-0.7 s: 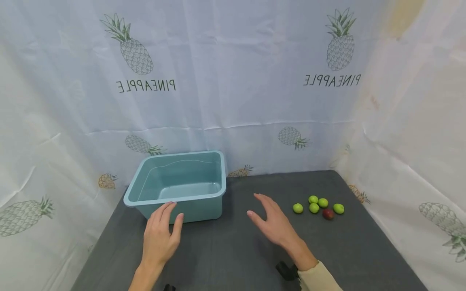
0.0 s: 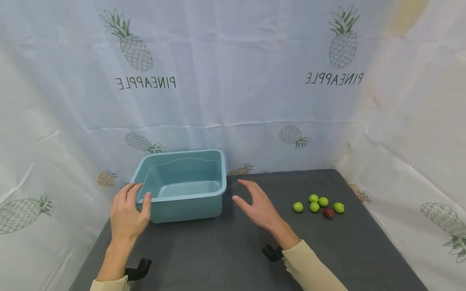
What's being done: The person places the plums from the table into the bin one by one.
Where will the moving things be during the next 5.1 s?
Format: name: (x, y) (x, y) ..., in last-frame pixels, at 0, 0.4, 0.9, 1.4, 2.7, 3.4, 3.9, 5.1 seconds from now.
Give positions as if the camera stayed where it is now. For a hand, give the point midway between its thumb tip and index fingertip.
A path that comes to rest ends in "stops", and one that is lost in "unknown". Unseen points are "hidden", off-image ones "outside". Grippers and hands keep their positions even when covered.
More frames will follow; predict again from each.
light blue plastic bin: (179, 185) (179, 185) (179, 185) (179, 184) (187, 188) (198, 190) (206, 192) (222, 197)
left hand: (141, 191) (133, 186) (128, 183) (131, 183) (138, 188) (148, 191) (158, 193) (174, 200)
right hand: (236, 190) (226, 181) (219, 177) (218, 178) (227, 183) (238, 186) (247, 188) (267, 196)

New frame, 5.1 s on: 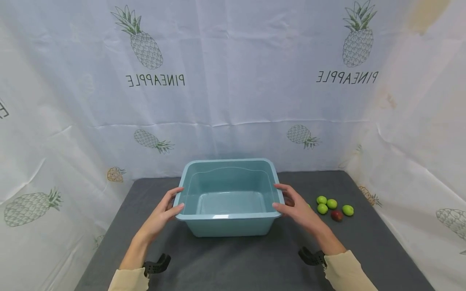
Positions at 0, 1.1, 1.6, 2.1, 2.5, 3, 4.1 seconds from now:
light blue plastic bin: (229, 196) (231, 201) (234, 205) (236, 208) (239, 211) stops
left hand: (181, 198) (183, 197) (184, 201) (185, 205) stops
right hand: (275, 197) (279, 194) (284, 198) (294, 199) (306, 197) (310, 201) (306, 210)

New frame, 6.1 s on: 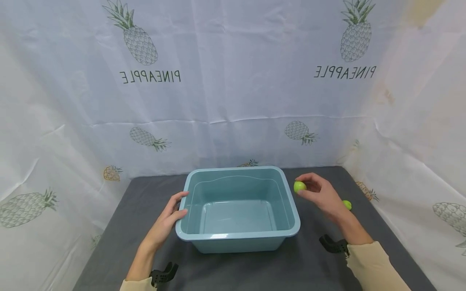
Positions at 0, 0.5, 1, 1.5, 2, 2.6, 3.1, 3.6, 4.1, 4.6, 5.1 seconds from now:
green plum: (299, 187) (293, 185) (280, 185) (268, 180) (249, 178) (232, 182) (224, 190) (221, 199) (225, 204) (230, 210) (230, 210)
right hand: (298, 188) (291, 185) (278, 187) (265, 183) (245, 181) (230, 188) (222, 198) (220, 206) (219, 212) (220, 200) (229, 192)

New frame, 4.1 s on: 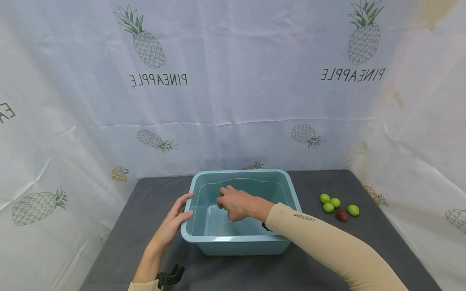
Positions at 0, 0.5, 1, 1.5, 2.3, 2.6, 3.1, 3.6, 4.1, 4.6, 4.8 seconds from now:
right hand: (224, 214) (225, 202) (234, 194) (254, 189) (291, 187) (305, 186) (319, 191) (332, 199) (343, 207) (346, 213) (344, 216)

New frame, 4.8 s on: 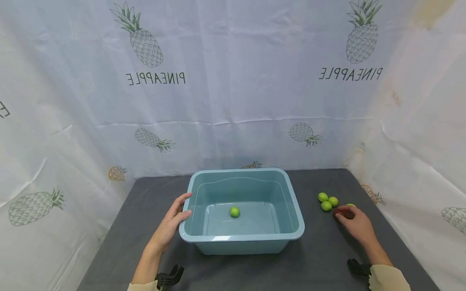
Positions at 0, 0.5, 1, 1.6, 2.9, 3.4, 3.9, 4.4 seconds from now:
dark red plum: (339, 213) (339, 214) (336, 212) (328, 211) (312, 193) (302, 186) (286, 174) (266, 167)
right hand: (342, 214) (340, 215) (334, 214) (325, 212) (312, 194) (300, 188) (285, 176) (264, 169)

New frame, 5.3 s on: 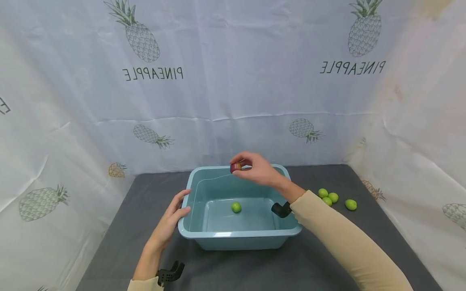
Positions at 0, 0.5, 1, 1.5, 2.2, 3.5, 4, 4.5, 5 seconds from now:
dark red plum: (236, 168) (228, 176) (223, 185) (222, 188) (207, 216) stops
right hand: (232, 170) (224, 179) (218, 188) (217, 192) (217, 192) (247, 182) (281, 180) (309, 180) (335, 180)

